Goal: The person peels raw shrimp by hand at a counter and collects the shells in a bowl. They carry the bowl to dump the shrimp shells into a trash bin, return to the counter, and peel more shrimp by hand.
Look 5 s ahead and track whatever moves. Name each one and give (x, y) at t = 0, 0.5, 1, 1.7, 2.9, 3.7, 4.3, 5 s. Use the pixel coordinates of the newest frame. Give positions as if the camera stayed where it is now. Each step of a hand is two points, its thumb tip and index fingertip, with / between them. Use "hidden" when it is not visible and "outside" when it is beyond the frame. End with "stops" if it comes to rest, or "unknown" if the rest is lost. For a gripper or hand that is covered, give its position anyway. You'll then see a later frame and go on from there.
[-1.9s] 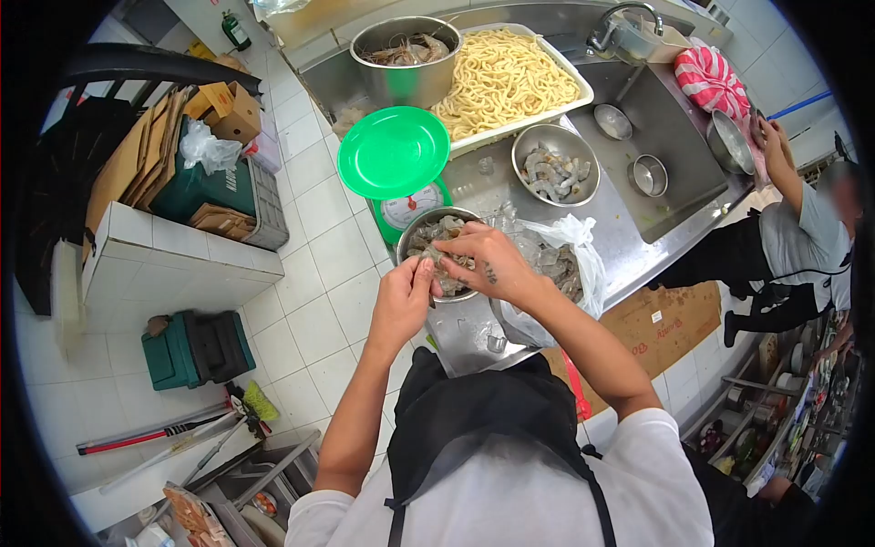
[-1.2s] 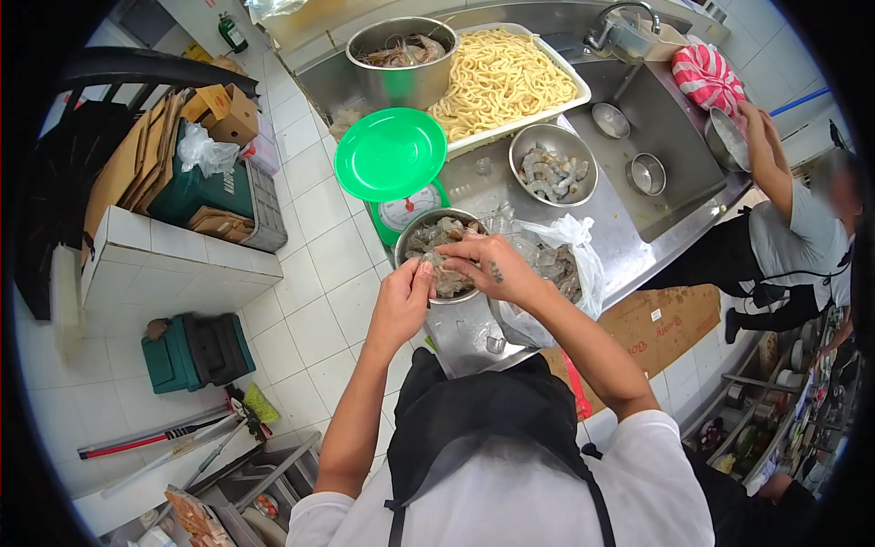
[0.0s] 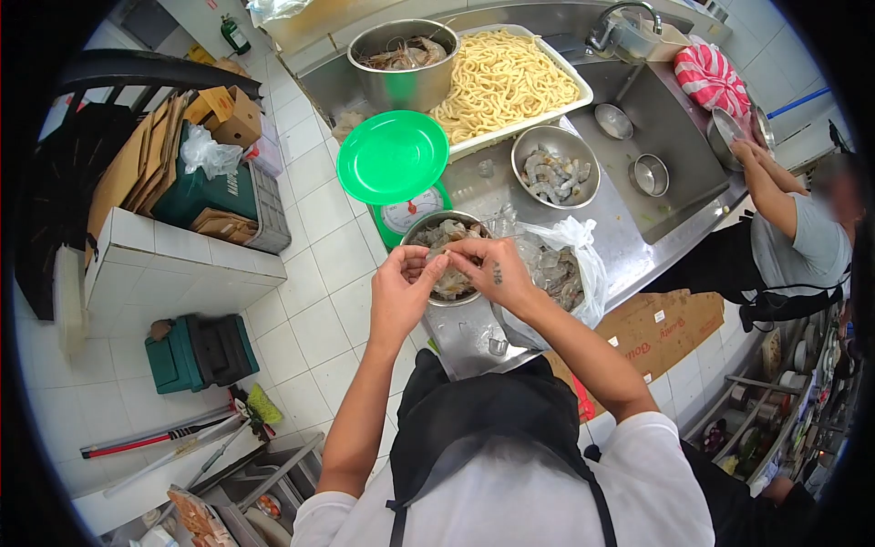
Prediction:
raw shrimp: hidden hidden hidden hidden hidden (564, 267) (490, 247) (420, 253)
left hand: (440, 255)/(429, 251) (413, 249)/(407, 240) (424, 246)/(415, 238) (436, 255)/(434, 245) (437, 244)/(431, 233) (440, 274)/(435, 264) (495, 276)/(480, 243) (411, 251)/(417, 261)
right hand: (456, 252)/(451, 244) (474, 233)/(471, 225) (457, 234)/(454, 227) (478, 243)/(478, 240) (593, 201)/(598, 192) (573, 295)/(569, 285) (501, 237)/(504, 226) (434, 260)/(436, 240)

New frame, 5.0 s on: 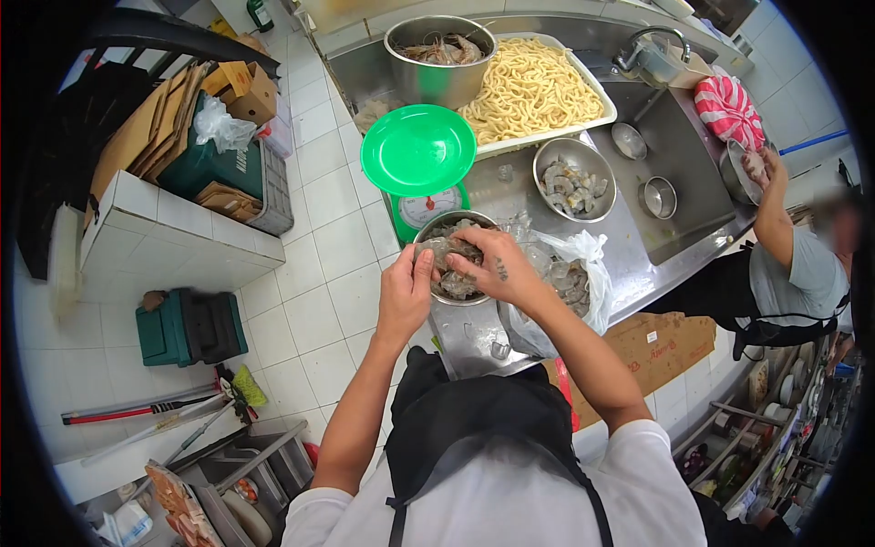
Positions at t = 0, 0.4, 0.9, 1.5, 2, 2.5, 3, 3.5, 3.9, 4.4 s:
raw shrimp: (440, 249) (445, 268) (435, 273) (416, 261) (432, 266) (440, 268) (449, 270) (453, 272) (462, 271) (465, 265)
left hand: (432, 246)/(436, 257) (433, 252)/(452, 264) (425, 253)/(432, 268) (406, 258)/(430, 273) (432, 267)/(440, 285) (441, 270)/(442, 288) (448, 270)/(450, 289) (450, 271)/(447, 289) (459, 270)/(462, 277) (467, 266)/(463, 272)
right hand: (454, 258)/(457, 238) (459, 254)/(463, 236) (458, 247)/(462, 226) (477, 249)/(478, 225) (452, 269)/(445, 251) (462, 268)/(455, 253) (470, 270)/(459, 252) (479, 267)/(469, 255) (487, 278)/(481, 267) (487, 263)/(482, 256)

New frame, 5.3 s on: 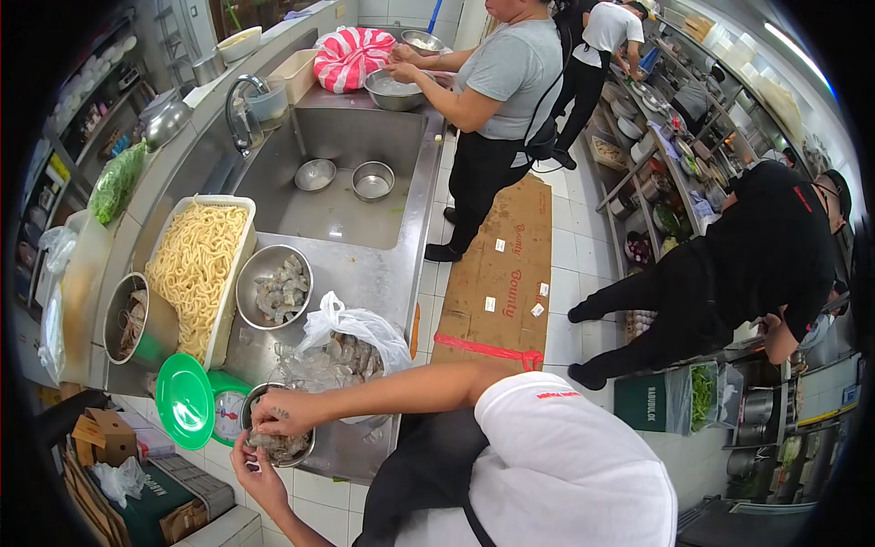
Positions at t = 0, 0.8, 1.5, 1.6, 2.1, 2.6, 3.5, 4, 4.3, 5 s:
raw shrimp: (260, 440) (261, 447) (248, 455) (248, 450) (244, 448) (253, 442) (236, 442) (259, 431) (263, 427) (240, 409)
left hand: (262, 443)/(251, 433) (261, 449)/(255, 439) (245, 463)/(243, 456) (242, 463)/(239, 455) (247, 454)/(246, 444) (256, 454)/(256, 444) (240, 450)/(240, 442) (271, 435)/(257, 432) (273, 434)/(265, 435) (279, 447)/(259, 436)
right hand: (267, 433)/(265, 430) (267, 439)/(265, 436) (260, 412)/(258, 403) (274, 424)/(267, 413) (249, 437)/(251, 433) (258, 417)/(251, 416) (254, 418)/(237, 405) (253, 419)/(252, 413) (251, 416)/(250, 412) (235, 397)/(236, 393)

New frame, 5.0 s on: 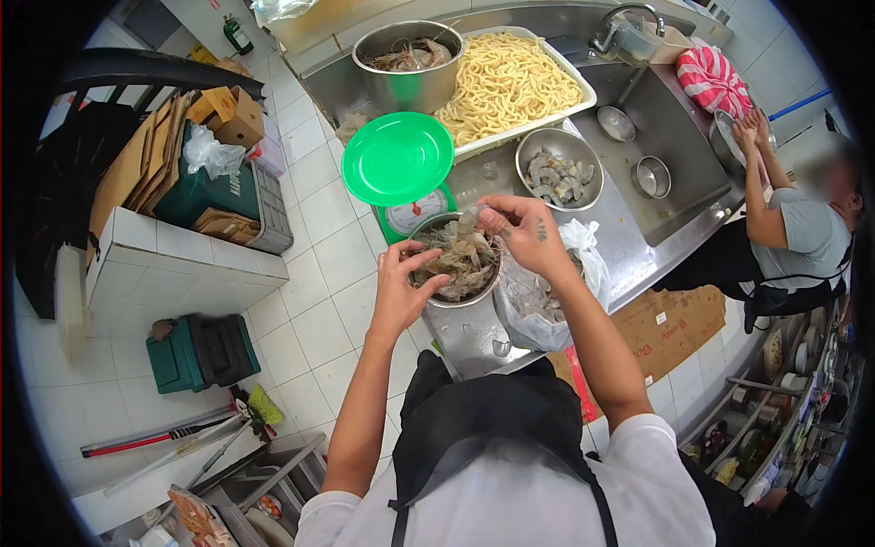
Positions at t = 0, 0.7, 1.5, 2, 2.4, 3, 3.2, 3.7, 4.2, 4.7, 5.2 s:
raw shrimp: hidden hidden hidden (569, 270) (566, 267) (514, 246) (453, 231) (436, 262) stops
left hand: (448, 277)/(440, 251) (444, 297)/(429, 254) unknown
right hand: (484, 208)/(480, 204) (581, 160)/(588, 147) (556, 319)/(556, 295) (572, 294)/(569, 289) (575, 296)/(566, 282) (523, 234)/(516, 218) (477, 244)/(473, 206) (458, 268)/(454, 250) (450, 261)/(455, 249) (451, 246)/(452, 247) (452, 264)/(452, 267)

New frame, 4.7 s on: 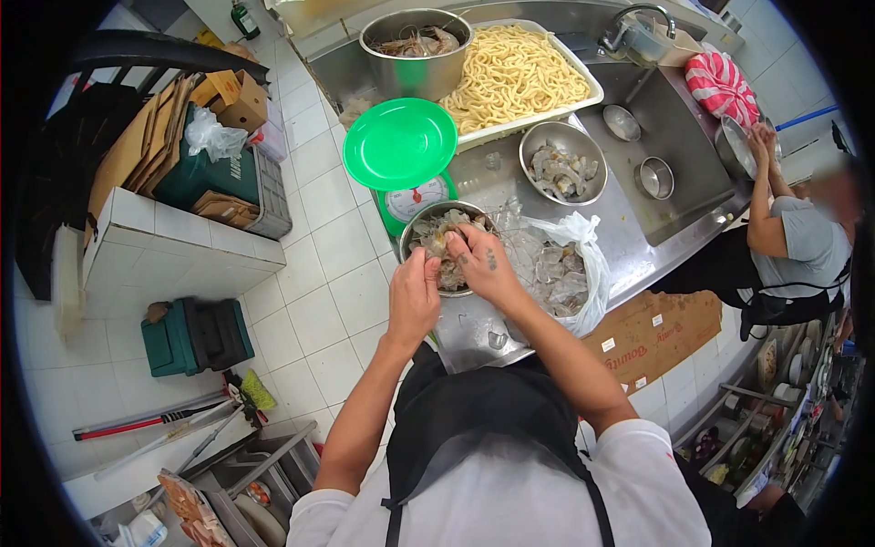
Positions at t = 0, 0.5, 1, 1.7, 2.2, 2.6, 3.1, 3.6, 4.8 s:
raw shrimp: (435, 248) (431, 250) (416, 281) (417, 250) (443, 251) (438, 257) (440, 256) (444, 262) (438, 252)
left hand: (434, 249)/(432, 258) (433, 250)/(434, 265) (418, 247)/(430, 276) (420, 237)/(430, 235) (450, 249)/(444, 244) (438, 256)/(434, 251) (435, 254)/(431, 248) (434, 258)/(433, 251) (436, 245)/(433, 237)
right hand: (450, 233)/(451, 235) (450, 251)/(450, 255) (461, 232)/(451, 215) (457, 252)/(458, 237) (463, 255)/(456, 233) (455, 260)/(444, 242) (455, 258)/(446, 234) (463, 254)/(451, 243) (455, 242)/(450, 240)

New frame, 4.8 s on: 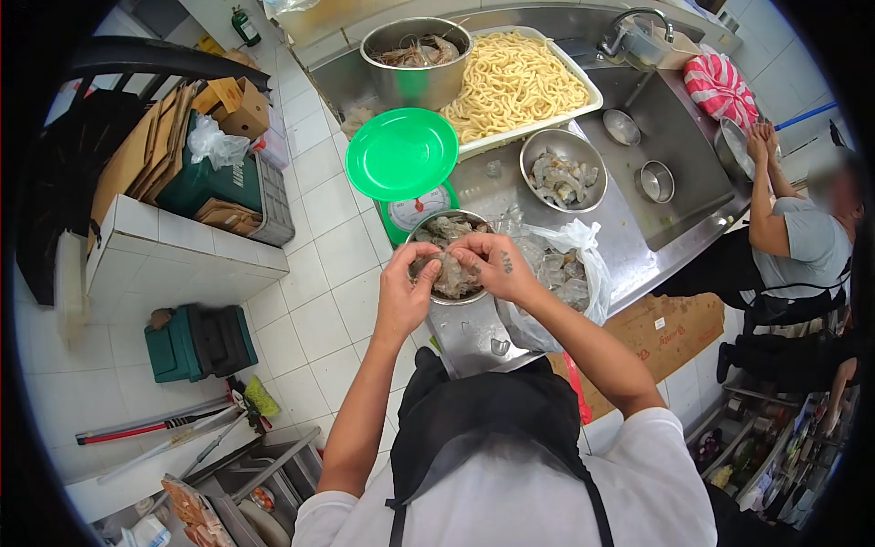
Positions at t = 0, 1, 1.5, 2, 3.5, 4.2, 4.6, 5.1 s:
raw shrimp: (440, 261) (428, 245) (430, 250) (421, 251) (586, 181) hidden hidden hidden
raw shrimp: hidden hidden hidden hidden hidden hidden (568, 272) (535, 255)
left hand: (439, 254)/(436, 247) (417, 249)/(410, 244) (421, 252)/(416, 244) (410, 256)/(405, 250) (435, 242)/(432, 233) (417, 271)/(417, 269) (422, 276)/(423, 271) (517, 260)/(515, 231)
right hand: (457, 251)/(452, 249) (472, 245)/(472, 237) (455, 247)/(455, 242) (511, 204)/(513, 202) (592, 185)/(600, 174) (567, 285)/(571, 268) (567, 296)/(567, 282) (541, 268)/(546, 257)

